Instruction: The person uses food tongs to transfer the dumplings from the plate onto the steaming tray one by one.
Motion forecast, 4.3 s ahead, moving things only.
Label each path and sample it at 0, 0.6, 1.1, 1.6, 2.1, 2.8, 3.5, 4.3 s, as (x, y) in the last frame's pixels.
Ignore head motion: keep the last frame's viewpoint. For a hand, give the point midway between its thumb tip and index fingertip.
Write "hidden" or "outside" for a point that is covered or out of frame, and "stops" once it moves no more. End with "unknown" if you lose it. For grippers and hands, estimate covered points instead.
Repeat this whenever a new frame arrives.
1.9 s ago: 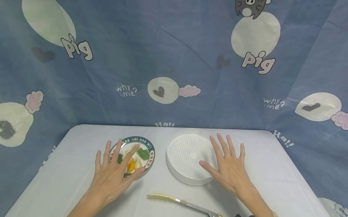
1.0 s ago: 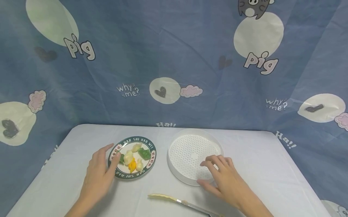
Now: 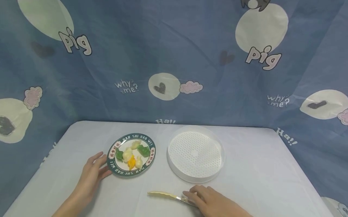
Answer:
yellow-tipped metal food tongs: (183, 200) (183, 200) (180, 198) (176, 194) (171, 179) (166, 174) (159, 172) (159, 171)
right hand: (180, 209) (179, 213) (179, 211) (174, 194) (169, 182) (165, 177) (158, 175) (158, 173)

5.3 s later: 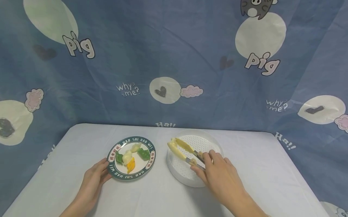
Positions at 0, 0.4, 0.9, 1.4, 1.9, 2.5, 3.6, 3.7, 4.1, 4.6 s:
yellow-tipped metal food tongs: (192, 158) (201, 156) (201, 156) (200, 158) (191, 158) (174, 161) (159, 161) stops
cream-white dumpling: (173, 143) (183, 141) (182, 142) (187, 143) stops
right hand: (192, 164) (201, 161) (200, 162) (199, 161) (190, 163) (173, 164) (158, 164) stops

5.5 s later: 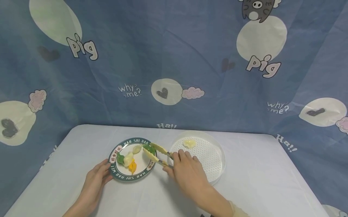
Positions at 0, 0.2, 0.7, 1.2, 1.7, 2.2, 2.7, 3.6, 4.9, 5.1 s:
yellow-tipped metal food tongs: (165, 159) (171, 156) (181, 155) (189, 155) (191, 156) (186, 157) (177, 160) (160, 170) (148, 176) (148, 177)
green dumpling: (150, 149) (155, 145) (166, 143) (174, 143) (177, 148) stops
right hand: (165, 163) (170, 160) (180, 160) (188, 160) (189, 160) (185, 161) (176, 164) (159, 173) (148, 180) (147, 181)

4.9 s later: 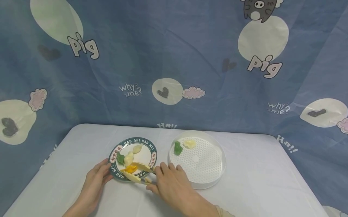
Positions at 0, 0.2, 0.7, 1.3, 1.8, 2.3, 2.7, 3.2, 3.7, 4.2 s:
yellow-tipped metal food tongs: (148, 176) (148, 177) (149, 176) (162, 169) (170, 165) (178, 162) (189, 160) (192, 159) (190, 161) (173, 164)
orange dumpling: (131, 169) (131, 169) (132, 169) (144, 160) (153, 156) (161, 151) (172, 148) (176, 147) (174, 152) (174, 152)
right hand: (148, 180) (147, 181) (149, 179) (160, 172) (169, 169) (178, 167) (189, 166) (192, 166) (188, 164) (172, 167)

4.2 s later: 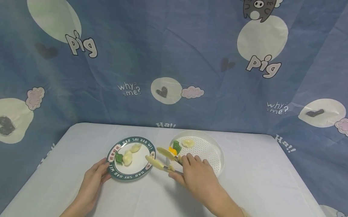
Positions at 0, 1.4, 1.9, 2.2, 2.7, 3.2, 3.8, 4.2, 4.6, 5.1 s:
yellow-tipped metal food tongs: (172, 164) (146, 166) (143, 163) (142, 163) (143, 163) (149, 163) (160, 163) (168, 160) (179, 156) (192, 153)
cream-white dumpling: (127, 158) (127, 158) (128, 157) (127, 156) (128, 156) (133, 157) (144, 155) (151, 150) (162, 145) (176, 142)
right hand: (171, 167) (146, 169) (143, 166) (142, 166) (143, 165) (148, 165) (159, 165) (167, 164) (178, 160) (191, 159)

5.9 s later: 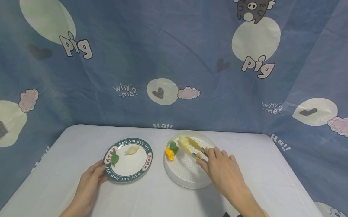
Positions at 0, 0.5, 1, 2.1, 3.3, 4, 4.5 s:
yellow-tipped metal food tongs: (199, 153) (197, 154) (184, 155) (154, 156) (145, 157) (146, 156) (148, 155)
cream-white dumpling: (184, 142) (187, 152) stops
right hand: (197, 158) (195, 159) (183, 159) (154, 159) (144, 160) (144, 159) (148, 158)

